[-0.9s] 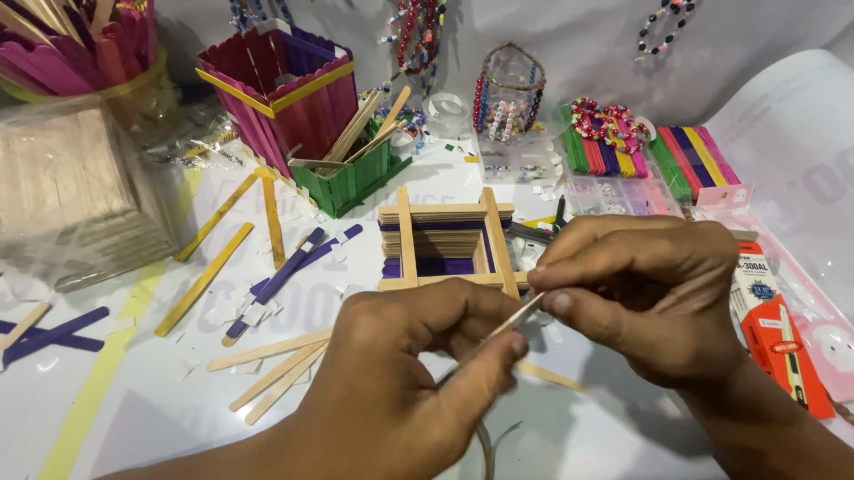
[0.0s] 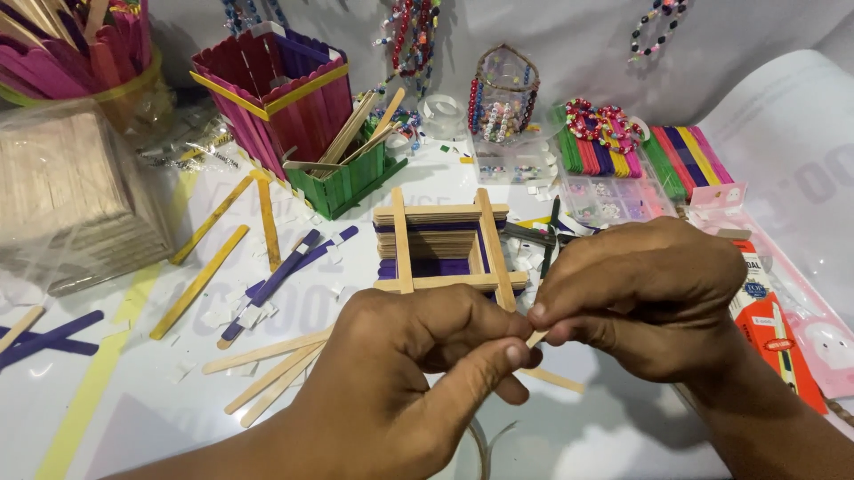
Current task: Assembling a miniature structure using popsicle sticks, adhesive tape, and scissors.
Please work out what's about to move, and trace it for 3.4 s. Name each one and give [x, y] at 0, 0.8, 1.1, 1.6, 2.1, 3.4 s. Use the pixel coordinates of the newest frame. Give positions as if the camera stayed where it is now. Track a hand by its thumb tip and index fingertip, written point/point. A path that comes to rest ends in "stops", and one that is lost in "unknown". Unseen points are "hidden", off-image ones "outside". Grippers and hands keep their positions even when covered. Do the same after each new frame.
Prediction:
plain wooden popsicle stick: [494, 379] [505, 402] [494, 415] [465, 398] [475, 404] [470, 386]
left hand: [518, 351]/[531, 353] [512, 366]/[523, 379] [519, 379]/[519, 386] [483, 355]/[475, 370] [490, 368]/[491, 368] [509, 315]/[512, 326]
right hand: [542, 332]/[541, 315] [542, 341]/[541, 337] [550, 337]/[542, 338] [515, 348]/[507, 318] [523, 346]/[510, 314] [522, 301]/[517, 279]

